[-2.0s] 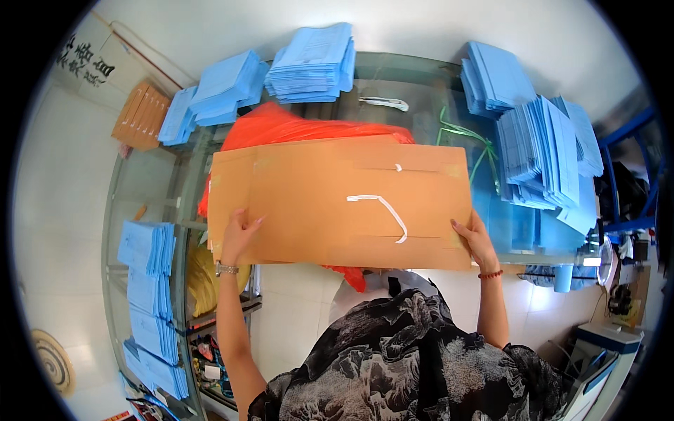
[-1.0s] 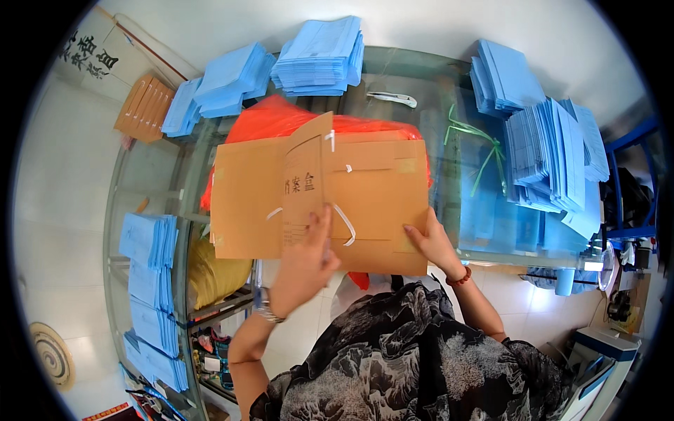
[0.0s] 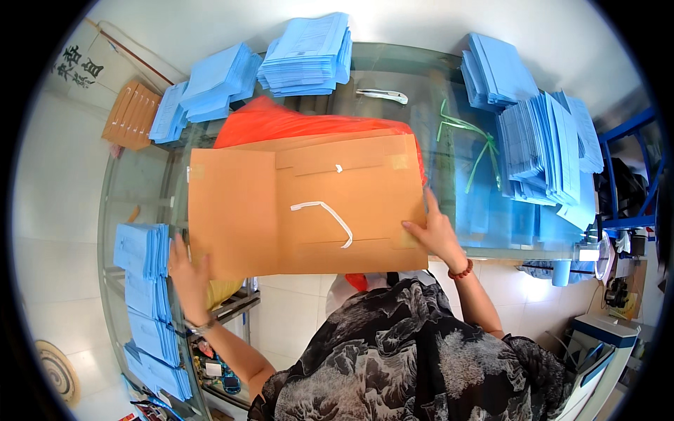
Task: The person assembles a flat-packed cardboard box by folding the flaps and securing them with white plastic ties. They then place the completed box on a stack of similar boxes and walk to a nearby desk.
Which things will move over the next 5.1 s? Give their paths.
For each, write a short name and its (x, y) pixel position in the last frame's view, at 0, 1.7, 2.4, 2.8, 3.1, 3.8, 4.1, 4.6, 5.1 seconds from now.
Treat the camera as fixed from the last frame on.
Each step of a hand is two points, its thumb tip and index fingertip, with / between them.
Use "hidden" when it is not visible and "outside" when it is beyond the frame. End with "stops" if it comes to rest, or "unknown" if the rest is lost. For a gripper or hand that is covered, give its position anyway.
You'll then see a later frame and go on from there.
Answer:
flat brown cardboard file box with white ties: (316, 208) (306, 198) (307, 190) (368, 199) (341, 250) (289, 347) (267, 386) hidden hidden
left hand: (208, 251)/(189, 229) (292, 264)/(294, 257) (317, 256)/(306, 249) (316, 237)/(322, 218) (427, 267)/(440, 264) (483, 389)/(484, 392) (445, 412)/(442, 415) outside outside
right hand: (409, 219)/(429, 182) (368, 129)/(367, 118) (376, 140)/(363, 120) (376, 140)/(378, 110) (493, 289)/(512, 281) (405, 396)/(406, 394) (340, 371)/(338, 370) (271, 292)/(273, 287) (263, 402)/(263, 397)

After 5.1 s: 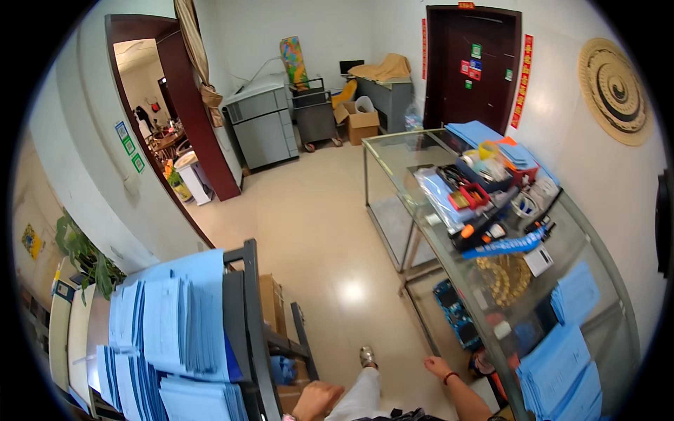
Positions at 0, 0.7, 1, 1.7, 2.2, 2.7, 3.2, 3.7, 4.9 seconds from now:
left hand: (340, 393)/(340, 390) (324, 230)/(327, 226) (277, 230)/(270, 233) (209, 173)/(206, 172) (184, 209)/(183, 216) (153, 223)/(151, 228) (149, 240)/(150, 244) (142, 249)/(143, 251) (105, 253)/(107, 255)
right hand: (424, 363)/(425, 365) (413, 274)/(417, 281) (368, 208)/(373, 211) (291, 187)/(296, 189) (228, 179)/(230, 181) (203, 196)/(206, 195) (182, 195)/(184, 195) (142, 205)/(144, 206) (121, 204)/(123, 204)

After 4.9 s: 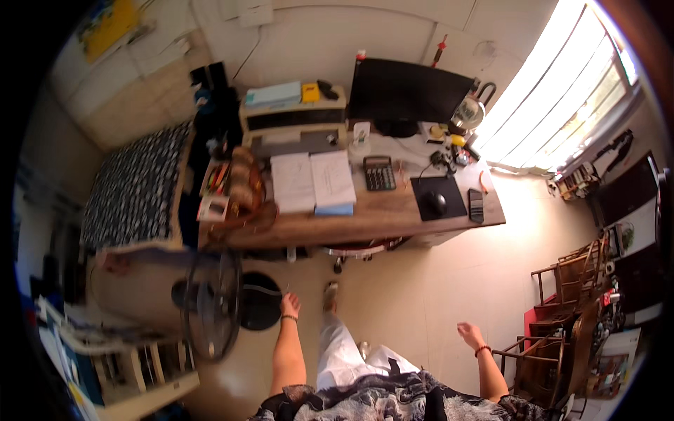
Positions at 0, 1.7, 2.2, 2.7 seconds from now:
right hand: (457, 329)/(457, 326) (465, 310)/(464, 315) (467, 325)/(466, 329) (466, 298)/(468, 298)

